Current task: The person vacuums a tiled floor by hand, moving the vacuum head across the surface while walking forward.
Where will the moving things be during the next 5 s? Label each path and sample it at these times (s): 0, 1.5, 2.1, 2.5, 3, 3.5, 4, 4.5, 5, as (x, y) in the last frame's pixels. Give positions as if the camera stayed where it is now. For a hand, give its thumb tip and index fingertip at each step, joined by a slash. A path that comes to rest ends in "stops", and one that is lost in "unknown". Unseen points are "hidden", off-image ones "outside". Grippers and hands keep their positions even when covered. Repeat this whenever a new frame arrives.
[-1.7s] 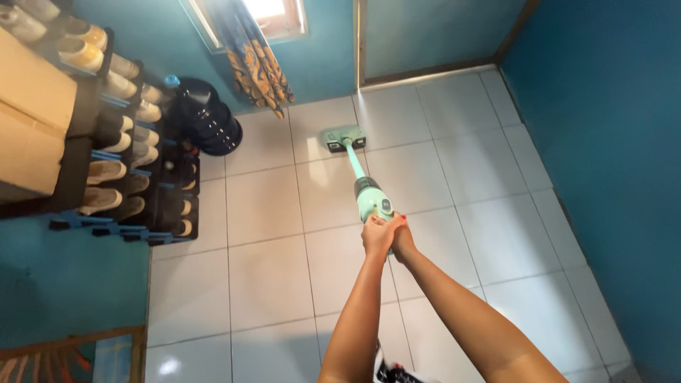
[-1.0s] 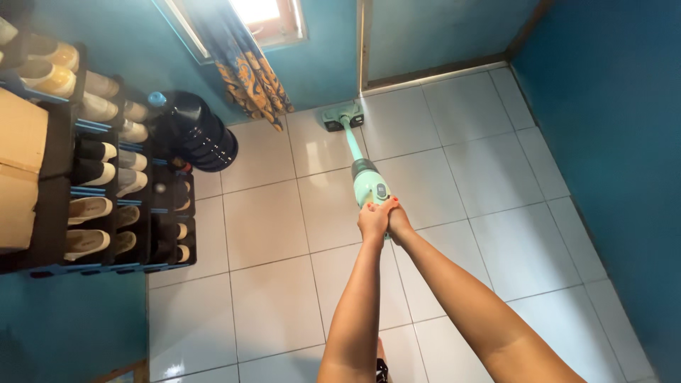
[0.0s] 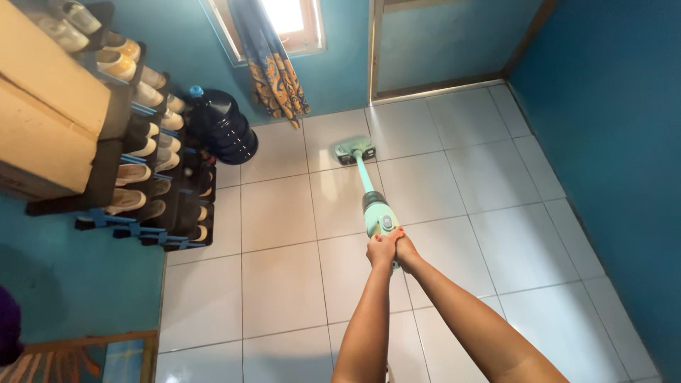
mint green stick vacuum cleaner: (373, 201) (370, 236) (359, 207) (357, 214) (362, 272) (371, 330) (367, 309) (347, 260) (338, 230)
left hand: (395, 230)/(384, 235) (399, 266)/(379, 267) (381, 240)/(368, 245) (381, 250)/(369, 255) (392, 310)/(375, 310) (408, 366)/(387, 364) (409, 347)/(390, 347) (381, 293)/(365, 297) (362, 262)/(348, 268)
right hand: (391, 229)/(383, 234) (386, 261)/(377, 265) (377, 236)/(368, 240) (378, 243)/(367, 248) (374, 305)/(366, 305) (383, 352)/(375, 355) (385, 336)/(382, 339) (370, 287)/(364, 291) (355, 259)/(352, 261)

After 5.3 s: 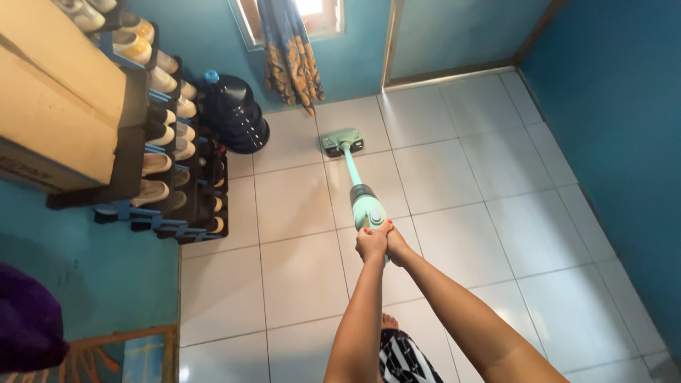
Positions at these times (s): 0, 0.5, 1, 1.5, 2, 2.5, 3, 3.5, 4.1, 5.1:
mint green stick vacuum cleaner: (362, 194) (358, 164) (355, 154) (355, 164) (362, 210) (379, 275) (408, 348) (397, 348) (375, 283) (394, 208)
left hand: (389, 222)/(374, 230) (387, 192)/(373, 202) (380, 179)/(368, 188) (370, 200)/(369, 206) (392, 244)/(373, 249) (414, 304)/(396, 305) outside/(423, 382) outside (397, 337)/(381, 335) (423, 246)/(410, 247)
right hand: (379, 222)/(372, 228) (371, 198)/(367, 201) (370, 183)/(361, 190) (370, 200)/(365, 203) (375, 246)/(369, 247) (394, 302)/(382, 306) (421, 377)/(413, 381) (396, 382)/outside (377, 318)/(375, 322) (397, 243)/(400, 247)

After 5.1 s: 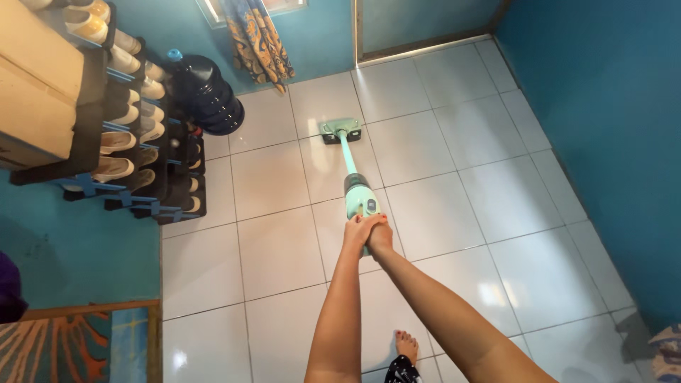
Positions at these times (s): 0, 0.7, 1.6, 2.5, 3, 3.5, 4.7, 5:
mint green stick vacuum cleaner: (356, 183) (378, 199) (383, 261) (387, 202) (392, 199) (403, 250) (407, 226) (419, 189)
left hand: (381, 217)/(372, 220) (410, 225)/(403, 229) (418, 302)/(399, 299) (422, 244)/(392, 225) (431, 235)/(402, 229) (442, 302)/(407, 276) (432, 270)/(411, 244) (415, 242)/(410, 228)
right hand: (361, 218)/(367, 222) (398, 222)/(392, 228) (389, 295)/(394, 293) (389, 232)/(403, 231) (402, 234)/(405, 233) (403, 279)/(418, 272) (411, 251)/(420, 258) (429, 206)/(430, 215)

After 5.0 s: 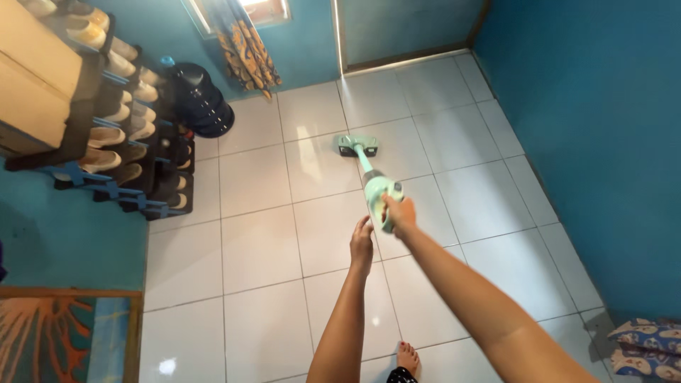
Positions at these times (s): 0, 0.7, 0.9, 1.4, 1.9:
mint green stick vacuum cleaner: (375, 179) (381, 192) (382, 196) (375, 229) (371, 238)
left hand: (369, 226)/(367, 215) (395, 241)/(381, 236) (394, 249)/(382, 242) (375, 277)/(366, 268) (357, 273)/(360, 272)
right hand: (384, 195)/(385, 203) (386, 226)/(399, 219) (384, 236)/(398, 228) (372, 264)/(389, 264) (362, 273)/(377, 277)

